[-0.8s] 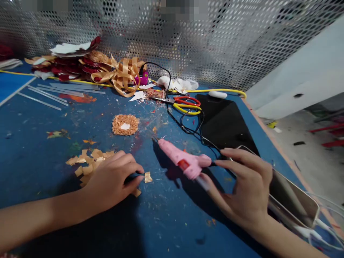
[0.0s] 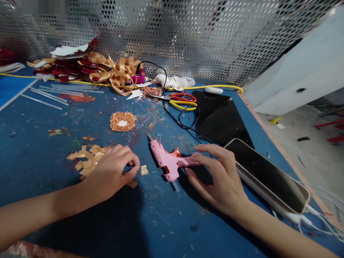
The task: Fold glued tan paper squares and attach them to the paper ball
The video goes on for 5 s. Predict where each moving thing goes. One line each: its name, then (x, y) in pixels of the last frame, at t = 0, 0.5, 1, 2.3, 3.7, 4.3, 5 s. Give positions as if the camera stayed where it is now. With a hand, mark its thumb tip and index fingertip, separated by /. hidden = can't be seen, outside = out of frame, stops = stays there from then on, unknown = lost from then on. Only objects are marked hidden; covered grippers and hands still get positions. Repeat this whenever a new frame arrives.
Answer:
pink hot glue gun: (168, 161) (167, 160) (181, 132) stops
tan paper square: (144, 170) (144, 170) (144, 170) (144, 176) (181, 194) (189, 189) (187, 189)
left hand: (136, 164)/(135, 170) (141, 166)/(138, 170) (140, 167)/(138, 172) (136, 174)/(135, 181) (185, 197)/(173, 191) (185, 186)/(182, 183) (185, 184)/(183, 185)
right hand: (190, 166)/(189, 160) (183, 167)/(174, 157) (189, 141)/(184, 138) (155, 165)/(160, 168) (197, 187)/(195, 183) (200, 192)/(198, 187) (200, 190)/(199, 195)

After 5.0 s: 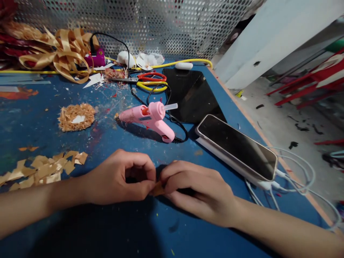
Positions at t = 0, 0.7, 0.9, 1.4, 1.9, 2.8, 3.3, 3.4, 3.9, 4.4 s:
tan paper square: (157, 189) (158, 182) (161, 179) (161, 180) (159, 185) hidden hidden hidden hidden (142, 148)
left hand: (152, 186)/(150, 188) (158, 174)/(157, 176) (158, 186)/(159, 177) (152, 177)/(158, 182) (147, 182)/(153, 187) (152, 184)/(151, 195) (153, 201)/(150, 209) (153, 203)/(149, 211) (151, 191)/(147, 203) (135, 151)/(137, 153)
right hand: (167, 192)/(166, 200) (167, 183)/(168, 191) (168, 182)/(171, 187) (166, 182)/(177, 186) (165, 189)/(180, 196) unknown

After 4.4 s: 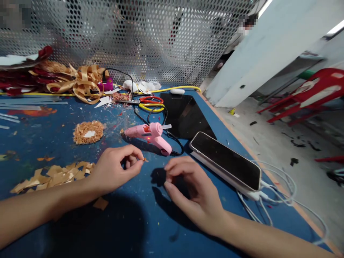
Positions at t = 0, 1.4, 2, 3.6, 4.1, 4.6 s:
pink hot glue gun: (147, 134) (147, 134) (163, 129) hidden hidden (160, 199)
tan paper square: (145, 160) (140, 168) stops
tan paper square: (101, 204) (102, 209) (127, 200) (126, 195) stops
left hand: (140, 162)/(141, 164) (101, 203)/(98, 208) (121, 204)/(125, 199) (118, 212)/(126, 195) stops

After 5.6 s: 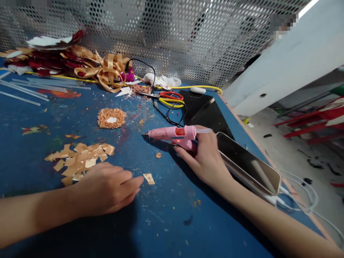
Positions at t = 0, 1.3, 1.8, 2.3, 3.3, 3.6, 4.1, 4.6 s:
tan paper square: (149, 178) (154, 187) (153, 191) (153, 189) (156, 191) (155, 193) (154, 202) (153, 198)
left hand: (136, 186)/(140, 182) (150, 190)/(150, 206) (150, 189)/(150, 198) (149, 186)/(149, 196) (150, 201)/(156, 196) (148, 193)/(153, 197) (141, 200)/(149, 209) (154, 210)/(150, 211)
right hand: (177, 146)/(185, 133) (170, 194)/(160, 199) (165, 195)/(158, 198) (166, 187)/(161, 183) (160, 191)/(159, 193) (159, 193)/(159, 195) (162, 201)/(159, 207) (161, 207)/(161, 216)

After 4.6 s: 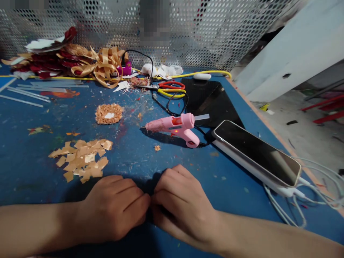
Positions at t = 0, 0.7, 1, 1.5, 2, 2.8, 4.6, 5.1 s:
pink hot glue gun: (176, 126) (176, 126) (176, 126) (176, 126) (176, 126) (173, 128) (208, 185) (204, 187)
tan paper square: (149, 191) (149, 186) (152, 189) (164, 150) stops
left hand: (148, 202)/(145, 203) (143, 183)/(147, 189) (142, 186)/(147, 191) (141, 187)/(147, 192) (128, 177)/(136, 175) (110, 138)/(111, 144) (129, 200)/(139, 183) (128, 201)/(138, 185)
right hand: (156, 199)/(157, 208) (165, 193)/(162, 186) (157, 189)/(155, 189) (167, 150)/(167, 154) (178, 159)/(167, 153) (180, 144)/(186, 131) (189, 165)/(201, 170) (192, 168)/(191, 167)

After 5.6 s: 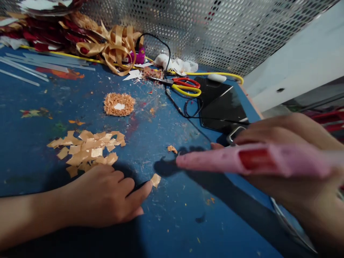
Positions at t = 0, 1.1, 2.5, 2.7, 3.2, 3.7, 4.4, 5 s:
pink hot glue gun: hidden (226, 119) (202, 122) (202, 122) (202, 122) (205, 123) stops
left hand: (140, 204)/(151, 183) (144, 205)/(153, 187) (145, 207)/(154, 186) (145, 207)/(153, 187) (146, 208)/(157, 183) (150, 212)/(160, 177) (152, 195)/(157, 179) (150, 178)/(150, 177)

